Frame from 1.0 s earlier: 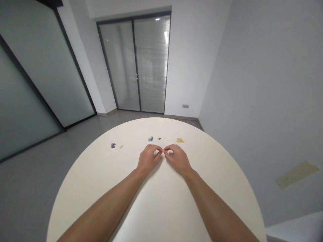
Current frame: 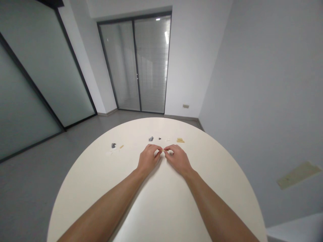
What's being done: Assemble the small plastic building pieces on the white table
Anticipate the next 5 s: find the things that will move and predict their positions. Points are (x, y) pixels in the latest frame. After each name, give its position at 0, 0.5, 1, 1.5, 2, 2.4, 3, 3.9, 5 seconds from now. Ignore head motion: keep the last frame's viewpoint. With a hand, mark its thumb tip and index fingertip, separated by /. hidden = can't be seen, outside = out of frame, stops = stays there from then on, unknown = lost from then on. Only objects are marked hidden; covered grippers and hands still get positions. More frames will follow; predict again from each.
long yellow building piece: (163, 150) (163, 149) (163, 149) (163, 150) (163, 150) (163, 151) (167, 150) (179, 139) (178, 138)
right hand: (166, 152)/(164, 151) (166, 151)/(165, 151) (166, 151)/(164, 151) (166, 152)/(164, 151) (166, 152)/(164, 151) (167, 152)/(165, 151) (171, 150)/(169, 150) (182, 139)/(182, 140) (179, 142)/(179, 142)

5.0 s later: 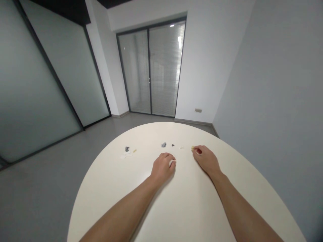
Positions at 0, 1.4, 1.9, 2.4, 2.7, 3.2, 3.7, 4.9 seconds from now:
left hand: (173, 161)/(176, 161) (172, 164)/(166, 151) (175, 168)/(179, 154) (174, 164)/(175, 155) (175, 162)/(177, 160) (175, 160)/(176, 160) (173, 160)/(176, 157) (175, 158)/(177, 156)
right hand: (194, 150)/(194, 150) (186, 160)/(182, 157) (180, 163)/(179, 159) (179, 163)/(177, 162) (178, 161)/(177, 160) (179, 161)/(178, 160) (180, 161)/(178, 158) (181, 160)/(179, 157)

